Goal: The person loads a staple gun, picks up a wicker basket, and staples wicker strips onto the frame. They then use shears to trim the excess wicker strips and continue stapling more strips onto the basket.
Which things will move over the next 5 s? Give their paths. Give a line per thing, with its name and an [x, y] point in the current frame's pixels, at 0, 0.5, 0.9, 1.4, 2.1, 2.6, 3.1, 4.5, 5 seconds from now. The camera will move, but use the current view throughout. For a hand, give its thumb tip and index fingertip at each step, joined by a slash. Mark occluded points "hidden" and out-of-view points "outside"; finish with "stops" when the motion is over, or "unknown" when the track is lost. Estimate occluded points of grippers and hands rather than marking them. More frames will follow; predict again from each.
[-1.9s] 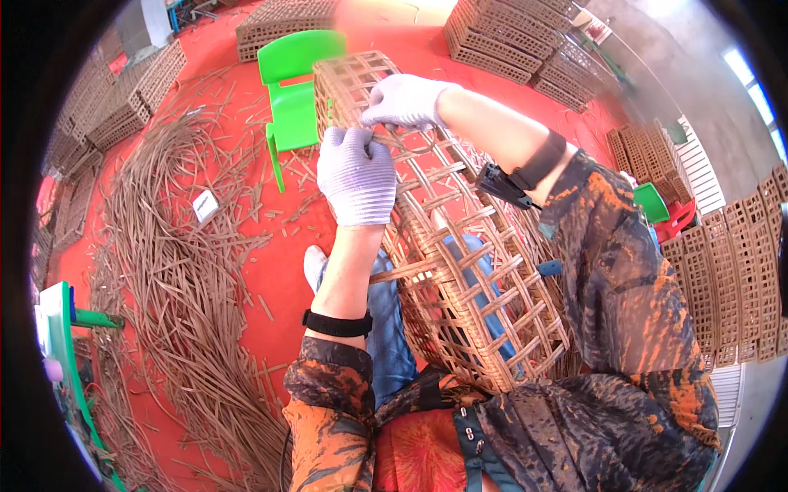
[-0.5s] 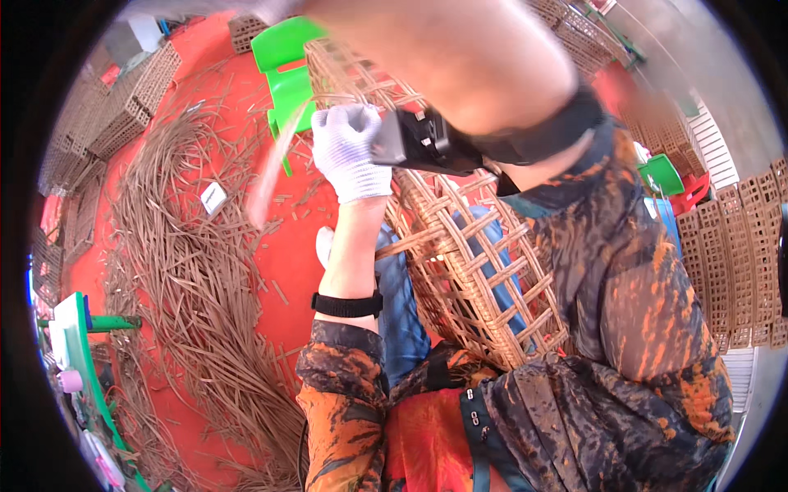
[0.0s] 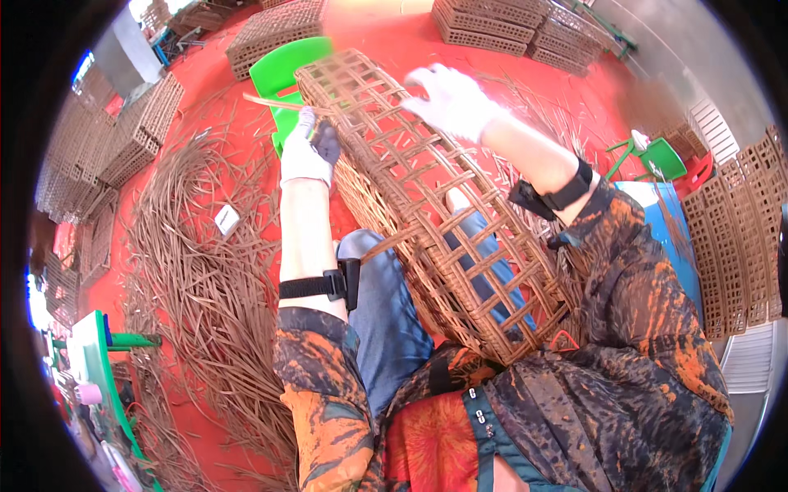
brown wicker strip: [281, 105] [286, 83] [289, 72] [272, 107] [284, 97] [329, 90] [343, 85] [264, 105] [277, 121]
left hand: [313, 109]/[317, 115] [298, 102]/[307, 101] [295, 100]/[306, 99] [318, 101]/[322, 105] [331, 114]/[327, 104] [335, 111]/[329, 93] [332, 103]/[329, 94] [325, 101]/[323, 124] [333, 97]/[330, 123]
right hand: [402, 99]/[412, 78] [362, 113]/[363, 104] [354, 118]/[367, 113] [353, 119]/[353, 114] [355, 116]/[358, 114] [350, 111]/[352, 106] [356, 114]/[359, 112] [346, 113]/[345, 108] [344, 114]/[342, 109]

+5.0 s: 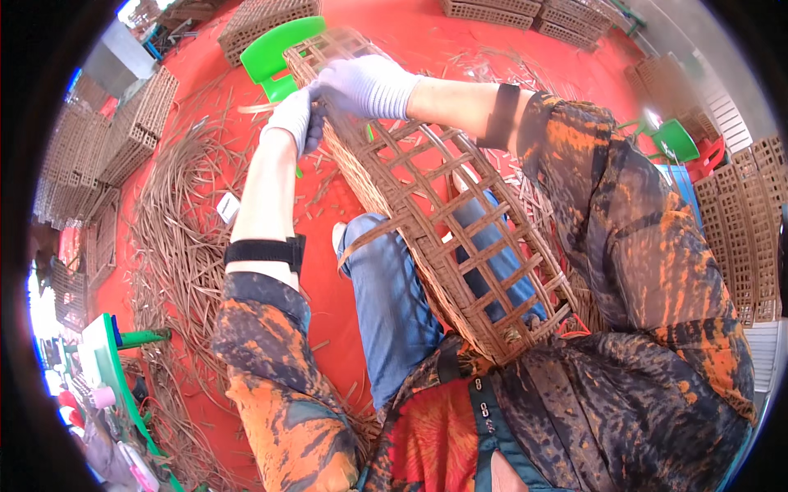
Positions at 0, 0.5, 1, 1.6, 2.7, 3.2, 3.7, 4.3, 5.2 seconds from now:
rectangular wicker basket: [421, 197] [419, 195] [416, 196] [418, 194] [348, 242] [345, 248] [352, 237] [406, 197] [392, 208]
brown wicker strip: [261, 108] [230, 92] [251, 97] [242, 115] [168, 135] [160, 146] [209, 140] [279, 139] [292, 166]
left hand: [320, 78]/[318, 105] [312, 89]/[315, 98] [306, 97]/[309, 106] [270, 107]/[276, 102] [171, 149]/[181, 144] [161, 159]/[167, 156] [228, 156]/[223, 159] [291, 169]/[297, 168] [313, 172]/[318, 179]
right hand: [333, 94]/[330, 90] [334, 94]/[333, 90] [332, 101]/[334, 102] [435, 154]/[446, 121] [429, 227]/[423, 234] [423, 231]/[416, 238] [427, 208]/[413, 218] [489, 184]/[484, 188] [440, 203]/[416, 172]

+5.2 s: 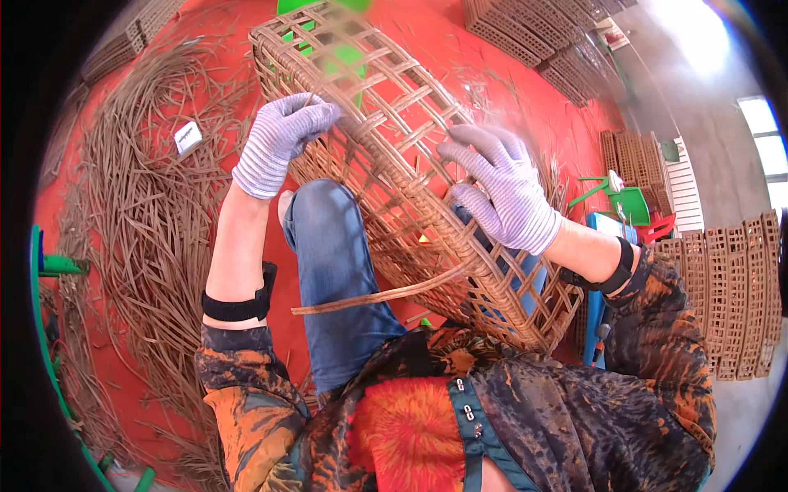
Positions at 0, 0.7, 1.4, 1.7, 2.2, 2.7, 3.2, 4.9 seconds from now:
rectangular wicker basket: [406, 178] [414, 175] [412, 171] [408, 169] [388, 200] [280, 211] [296, 171] [340, 142]
brown wicker strip: [308, 89] [322, 68] [312, 77] [290, 87] [228, 104] [194, 105] [164, 108] [260, 69]
gray and red pneumatic staple gun: hidden hidden hidden hidden [618, 288] [618, 282] [636, 258] outside
left hand: [330, 105]/[329, 116] [336, 88]/[328, 106] [336, 104]/[320, 126] [318, 114]/[320, 120] [254, 118]/[251, 140] [184, 134]/[194, 135] [194, 119]/[199, 121] [280, 91]/[295, 99]
right hand: [460, 191]/[450, 149] [467, 191]/[458, 149] [468, 186]/[459, 145] [457, 188]/[449, 148] [635, 189]/[629, 182] [611, 283]/[617, 285] [647, 254]/[647, 250] outside

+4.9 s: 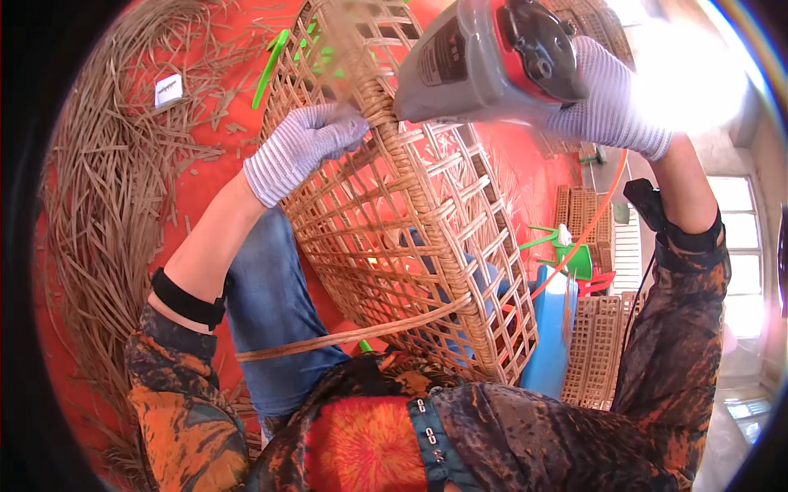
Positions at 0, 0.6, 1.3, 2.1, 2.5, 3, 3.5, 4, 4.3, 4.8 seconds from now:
rectangular wicker basket: [400, 203] [391, 196] [395, 197] [386, 206] [367, 202] [336, 201] [251, 185] [216, 168] [237, 178] [332, 217]
brown wicker strip: [347, 86] [330, 92] [337, 90] [324, 81] [299, 86] hidden hidden hidden hidden hidden
gray and red pneumatic staple gun: [499, 71] [483, 57] [485, 60] [474, 49] [598, 200] [584, 312] [563, 352] [574, 356] stops
left hand: [364, 125]/[365, 135] [350, 122]/[345, 138] [341, 125]/[350, 135] [329, 118]/[341, 117] [310, 111]/[316, 115] [229, 96]/[230, 104] [180, 81]/[186, 84] [218, 40]/[215, 50] [283, 35]/[271, 46] [395, 112]/[384, 117]
right hand: [534, 123]/[519, 67] [525, 100]/[492, 61] [526, 98]/[493, 58] [492, 107]/[485, 78] [587, 213]/[588, 205] [569, 318]/[574, 316] [551, 351]/[562, 355] [469, 334]/[466, 332] [400, 378]/[398, 378] [374, 386]/[370, 390]

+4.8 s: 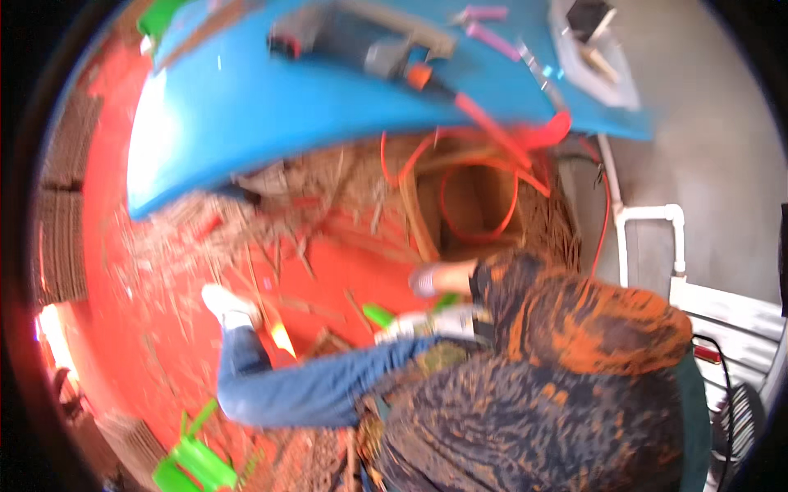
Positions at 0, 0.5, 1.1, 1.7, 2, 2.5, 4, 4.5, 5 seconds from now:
rectangular wicker basket: [302, 449] [298, 446] outside outside outside outside outside outside outside
pink-handled shears: [480, 25] [415, 7] [281, 5] outside outside outside outside outside outside
left hand: [231, 467]/[228, 452] [226, 460]/[220, 442] outside outside outside outside outside outside outside
right hand: [416, 293]/[421, 292] [410, 15]/[416, 2] outside outside outside outside outside outside outside

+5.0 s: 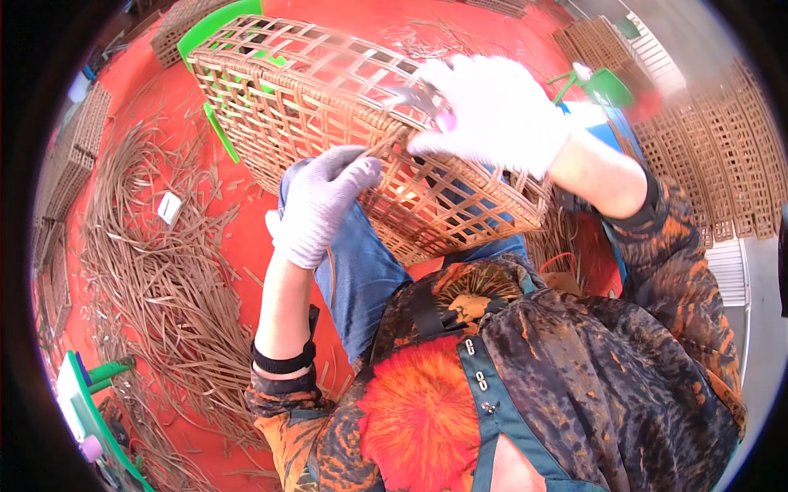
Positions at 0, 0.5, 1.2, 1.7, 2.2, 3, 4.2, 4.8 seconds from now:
rectangular wicker basket: [369, 135] [376, 125] [379, 127] [372, 132] [383, 119] [371, 117] [391, 104] [394, 112]
brown wicker strip: [330, 252] [369, 217] [379, 223] [363, 226] [229, 209] hidden hidden hidden
brown wicker strip: [369, 156] [374, 188] [395, 214] [388, 225] [288, 226] hidden hidden hidden
pink-handled shears: [428, 106] [455, 135] [458, 125] [461, 129] [503, 103] [616, 192] [632, 166] [632, 166]
left hand: [367, 158]/[369, 156] [377, 139]/[385, 152] [378, 152]/[383, 169] [379, 169]/[384, 180] [220, 204]/[227, 203] [281, 89]/[273, 76] [324, 35]/[302, 48] [298, 56]/[285, 57]
right hand: [423, 142]/[440, 90] [422, 163]/[446, 102] [419, 162]/[450, 130] [420, 165]/[447, 141] [431, 141]/[459, 116] [591, 188]/[603, 187] [466, 135]/[472, 97] [478, 105]/[478, 74]

